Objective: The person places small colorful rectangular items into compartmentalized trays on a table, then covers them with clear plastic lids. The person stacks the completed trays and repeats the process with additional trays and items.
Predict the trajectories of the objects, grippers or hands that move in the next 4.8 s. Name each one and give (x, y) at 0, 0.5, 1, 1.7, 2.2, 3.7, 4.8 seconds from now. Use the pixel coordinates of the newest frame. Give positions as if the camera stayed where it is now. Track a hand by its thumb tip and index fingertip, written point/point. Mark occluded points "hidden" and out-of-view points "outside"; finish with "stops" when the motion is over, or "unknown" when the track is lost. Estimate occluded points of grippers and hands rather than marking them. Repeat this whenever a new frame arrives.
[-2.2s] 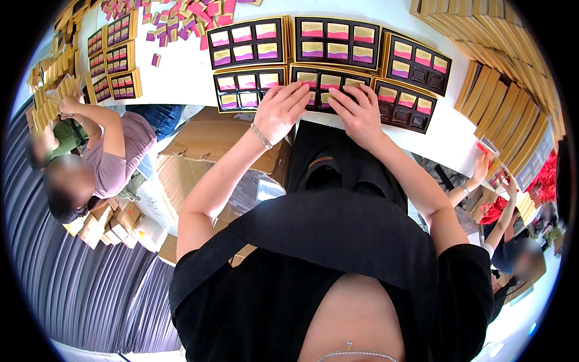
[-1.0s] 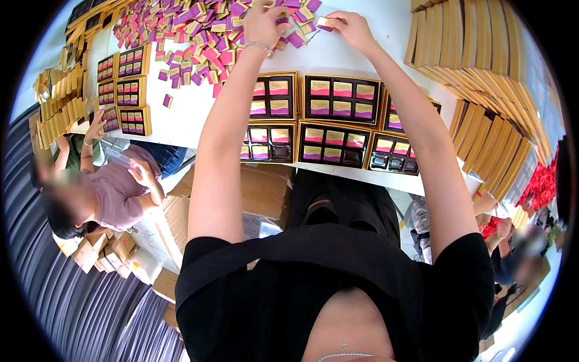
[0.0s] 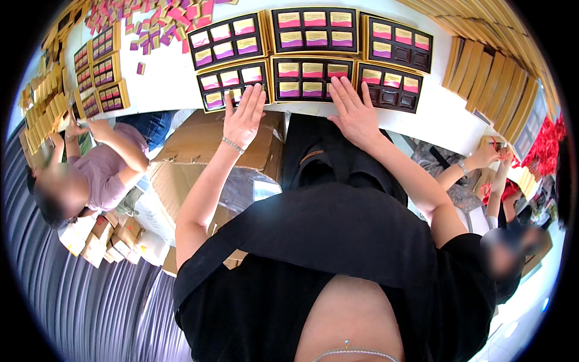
purple and gold packet: hidden hidden outside outside outside (404, 53) (402, 54)
purple and gold packet: hidden hidden hidden outside outside (419, 58) (421, 59)
left hand: (261, 112)/(263, 91) (243, 52)/(230, 27) outside outside outside (380, 76)/(397, 61) outside
right hand: (332, 118)/(331, 88) (325, 26)/(321, 2) outside outside outside (418, 75)/(421, 63) (419, 101)/(423, 90)

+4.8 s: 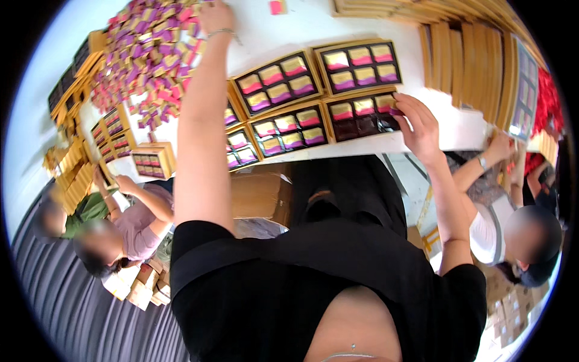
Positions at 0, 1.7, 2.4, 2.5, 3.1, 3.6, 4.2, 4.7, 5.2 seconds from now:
purple and gold packet: (396, 110) (382, 122) stops
left hand: (221, 5)/(214, 6) (358, 126)/(362, 110) (353, 131)/(356, 109) (357, 133)/(353, 108) (274, 183)/(245, 183) (229, 197)/(222, 194) (296, 216)/(287, 228) (299, 223)/(294, 238) (291, 220)/(290, 229)
right hand: (397, 116)/(395, 104) (383, 110)/(392, 93) (367, 118)/(372, 89) (359, 126)/(359, 96) (364, 112)/(361, 84) (318, 166)/(300, 144) (263, 204)/(274, 195) (281, 197)/(295, 203) (288, 207)/(294, 215)

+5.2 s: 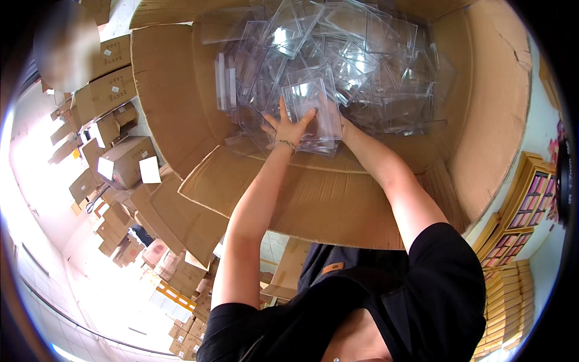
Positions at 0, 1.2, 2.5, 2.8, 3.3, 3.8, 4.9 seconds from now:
stack of clear plastic lids: (312, 110) (515, 293) (529, 248) (540, 257) stops
clear plastic lid: hidden hidden hidden hidden (539, 253) (527, 189) (527, 200)
gold-edged black tray of packets: (532, 199) (532, 199) (532, 199) (532, 199) (532, 199) (515, 172) (527, 200)
left hand: (315, 115)/(277, 100) (502, 300)/(541, 277) (545, 213)/(551, 201) (548, 241)/(546, 235) (531, 191)/(540, 182) (512, 123)/(511, 122) (541, 142)/(539, 131)
right hand: (315, 95)/(301, 105) (534, 266)/(543, 242) (505, 256)/(511, 236) (511, 291)/(512, 273) (517, 258)/(538, 249) (495, 186)/(534, 178) (543, 229)/(544, 234)

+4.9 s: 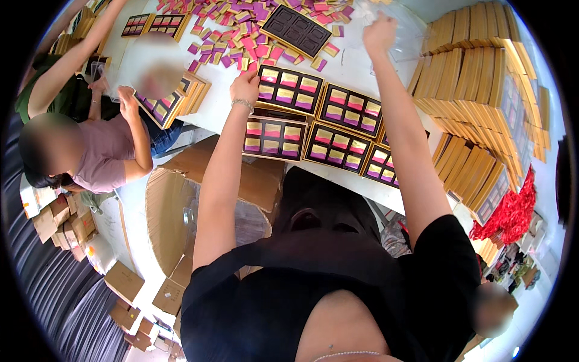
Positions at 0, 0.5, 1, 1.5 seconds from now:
clear plastic lid: (369, 18) (287, 70) (284, 84) (284, 89)
left hand: (260, 75)/(257, 70) (274, 64)/(279, 54) (251, 70)/(255, 72) (256, 79)/(251, 74)
right hand: (373, 25)/(380, 19) (294, 118)/(292, 66) (292, 112)/(275, 77) (289, 90)/(292, 57)

